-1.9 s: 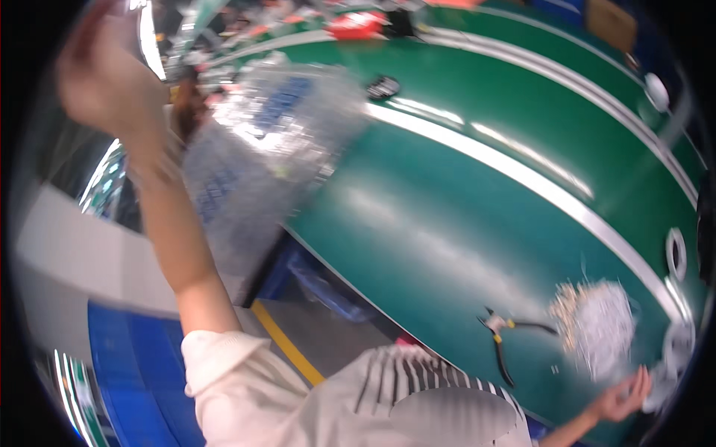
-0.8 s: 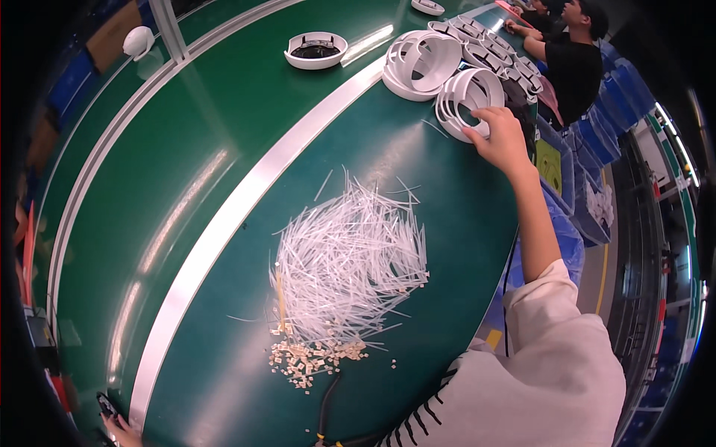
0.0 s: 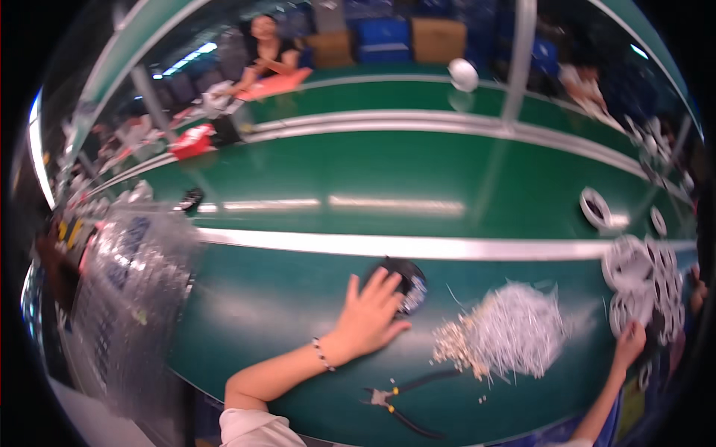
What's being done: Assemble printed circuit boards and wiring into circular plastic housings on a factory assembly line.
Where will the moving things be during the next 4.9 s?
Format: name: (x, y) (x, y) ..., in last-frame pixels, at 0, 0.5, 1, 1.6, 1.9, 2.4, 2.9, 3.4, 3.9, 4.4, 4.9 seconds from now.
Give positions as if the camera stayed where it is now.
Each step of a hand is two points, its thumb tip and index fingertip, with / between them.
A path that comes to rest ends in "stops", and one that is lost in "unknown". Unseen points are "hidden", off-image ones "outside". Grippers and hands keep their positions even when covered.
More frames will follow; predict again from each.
black disc with blue circuit board: (401, 286) (399, 284) (397, 284) (388, 273) (408, 289) (406, 296) (405, 301) (402, 302) (401, 304) (400, 291) (428, 292)
white plastic ring: (632, 311) (486, 334) (413, 365) (404, 364) (439, 276) (412, 294) (408, 301) (405, 302) (404, 304) (401, 295) (428, 292)
left hand: (401, 324)/(397, 295) (399, 277)/(389, 234) (391, 277)/(391, 262) (379, 268)/(376, 253) (400, 283)/(403, 259) (363, 255)/(416, 264) (378, 269)/(416, 272) (376, 270)/(411, 272) (366, 268)/(412, 274) (366, 286)/(405, 258) (395, 249)/(438, 253)
right hand: (632, 323)/(635, 320) (477, 377)/(476, 378) (392, 407)/(394, 390) (418, 401)/(400, 326) (423, 317)/(470, 236) (398, 337)/(438, 257) (391, 343)/(425, 270) (391, 350)/(431, 268) (395, 348)/(429, 270) (378, 342)/(442, 257) (425, 332)/(459, 278)

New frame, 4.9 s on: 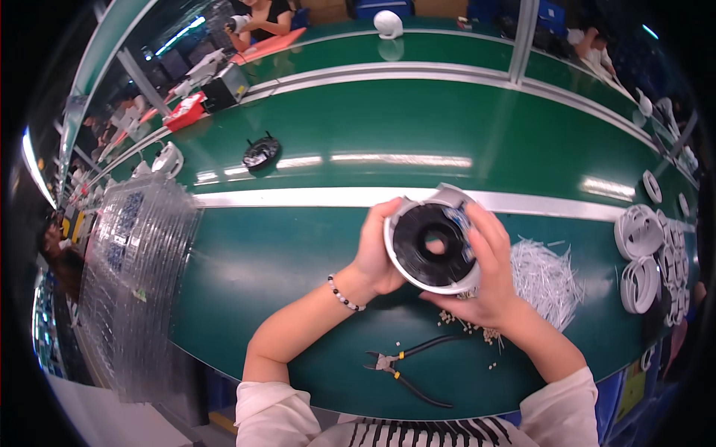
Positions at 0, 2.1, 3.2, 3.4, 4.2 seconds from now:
black disc with blue circuit board: (434, 244) (418, 144) stops
white plastic ring: (434, 242) (416, 142) stops
black disc with blue circuit board: (261, 154) (321, 144) (339, 203) (342, 208) (393, 253)
white plastic ring: hidden (596, 254) (376, 321) (380, 322) (404, 246)
left hand: (397, 198)/(444, 203) (304, 146)/(289, 134) (355, 215)/(335, 191) (358, 223)/(336, 196) (339, 216)/(398, 219)
right hand: (431, 291)/(469, 228) (608, 237)/(623, 196) (398, 345)/(388, 269) (403, 360)/(387, 276) (410, 297)/(435, 196)

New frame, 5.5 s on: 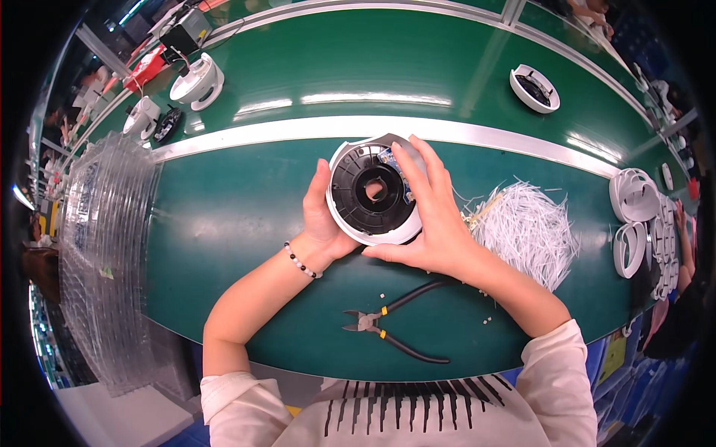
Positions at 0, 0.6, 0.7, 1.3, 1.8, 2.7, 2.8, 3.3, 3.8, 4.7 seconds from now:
black disc with blue circuit board: (374, 190) (371, 188) (371, 186) (373, 193) (370, 84) (405, 62) stops
white plastic ring: (377, 191) (373, 188) (373, 186) (371, 190) (371, 86) (406, 62) stops
black and yellow cutting pliers: (393, 323) (393, 323) (393, 323) (393, 323) (389, 318) (479, 255) (507, 244) (512, 231) (505, 230) (436, 335)
white housing with motor and wires: (197, 82) (197, 82) (197, 82) (197, 82) (197, 82) (238, 67) (247, 57) (515, 138) (543, 185) (386, 47)
left hand: (315, 154)/(379, 153) (327, 161)/(372, 149) (328, 162)/(371, 149) (340, 158)/(384, 178) (337, 72)/(346, 85) (271, 61)/(269, 73) (282, 62)/(276, 65) (410, 172)/(416, 126) (409, 201)/(416, 144) (346, 56)/(361, 61)
right hand: (378, 248)/(399, 147) (379, 251)/(398, 143) (379, 251)/(401, 143) (411, 212)/(402, 180) (416, 378)/(393, 330) (503, 313)/(485, 244) (555, 280)/(500, 240) (542, 272)/(498, 215) (529, 251)/(502, 227) (459, 367)/(436, 320)

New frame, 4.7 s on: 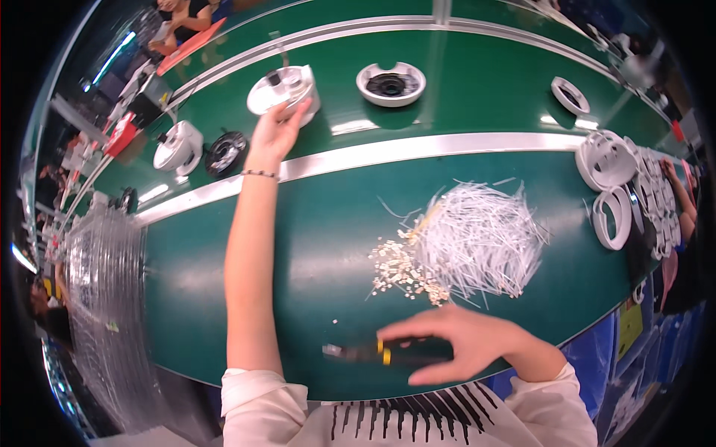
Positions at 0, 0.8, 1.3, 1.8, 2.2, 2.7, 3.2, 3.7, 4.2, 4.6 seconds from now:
black and yellow cutting pliers: (392, 351) (368, 358) stops
white housing with motor and wires: (284, 95) (354, 95) stops
black disc with blue circuit board: (227, 154) (253, 145) (272, 129) (295, 153) (305, 170) (300, 178) (391, 181) (361, 209) (366, 213) (368, 210)
white plastic ring: (612, 218) (612, 218) (614, 221) (615, 223) (608, 275) (564, 296) (482, 209) (384, 202) (374, 215) (371, 213)
left hand: (283, 100)/(300, 100) (226, 141)/(223, 142) (245, 140)/(246, 135) (274, 161)/(275, 151) (307, 190)/(292, 160) (325, 202)/(297, 156) (402, 219)/(375, 160) (334, 151)/(391, 154) (328, 158)/(389, 160) (325, 174)/(386, 165)
right hand: (416, 381)/(384, 337) (469, 298)/(471, 276) (612, 244)/(617, 234) (616, 231)/(622, 233) (581, 280)/(588, 295) (528, 333)/(589, 265) (463, 254)/(516, 161) (373, 271)/(426, 142) (373, 276)/(405, 157) (373, 271)/(412, 155)

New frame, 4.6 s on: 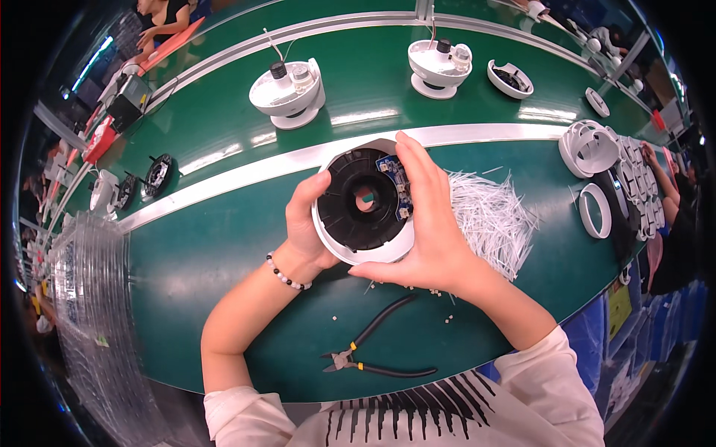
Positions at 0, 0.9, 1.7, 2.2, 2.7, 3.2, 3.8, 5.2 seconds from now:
black and yellow cutting pliers: (367, 353) (367, 353) (367, 353) (367, 353) (373, 354) (478, 50) (444, 45) (408, 338)
black disc with blue circuit board: (365, 199) (458, 95) (544, 72) stops
white plastic ring: (365, 203) (451, 96) (544, 72) stops
black disc with blue circuit board: (158, 177) (158, 177) (158, 177) (158, 177) (158, 177) (158, 177) (158, 177) (294, 125)
white plastic ring: (594, 210) (594, 210) (449, 260) (297, 317) stops
left hand: (314, 168)/(374, 156) (378, 81)/(395, 86) (253, 129)/(258, 118) (215, 138)/(221, 121) (309, 91)/(318, 73) (360, 60)/(362, 51) (408, 56)/(406, 52) (287, 118)/(276, 103)
right hand: (367, 264)/(402, 144) (559, 186)/(574, 161) (461, 330)/(466, 323) (401, 387)/(361, 338) (427, 370)/(385, 330) (527, 63)/(508, 27) (474, 46)/(460, 31) (423, 352)/(418, 313)

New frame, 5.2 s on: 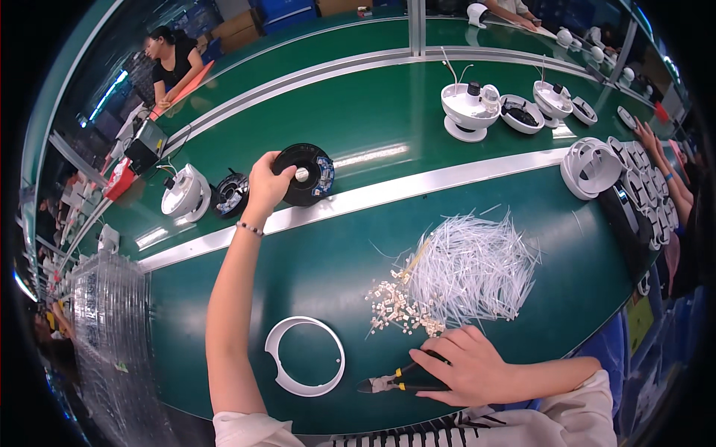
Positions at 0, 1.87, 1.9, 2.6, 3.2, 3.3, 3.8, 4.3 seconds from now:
black and yellow cutting pliers: (408, 379) (380, 401) stops
black disc with blue circuit board: (303, 174) (203, 269) (208, 267) (198, 282) (198, 271) (193, 280) (168, 294) (234, 257)
white plastic ring: (305, 355) (299, 235) (300, 234) (296, 243) (288, 244) (302, 246) (298, 248) (311, 224)
left hand: (294, 171)/(283, 156) (243, 211)/(290, 195) (248, 211)/(290, 197) (244, 216)/(288, 205) (212, 248)/(283, 210) (229, 247)/(303, 213) (255, 234)/(294, 214) (258, 215)/(291, 198)
right hand: (423, 392)/(418, 357) (297, 299)/(326, 179) (295, 301)/(323, 181) (300, 311)/(297, 186) (290, 307)/(293, 188) (297, 307)/(300, 193) (293, 299)/(293, 195) (318, 310)/(327, 199)

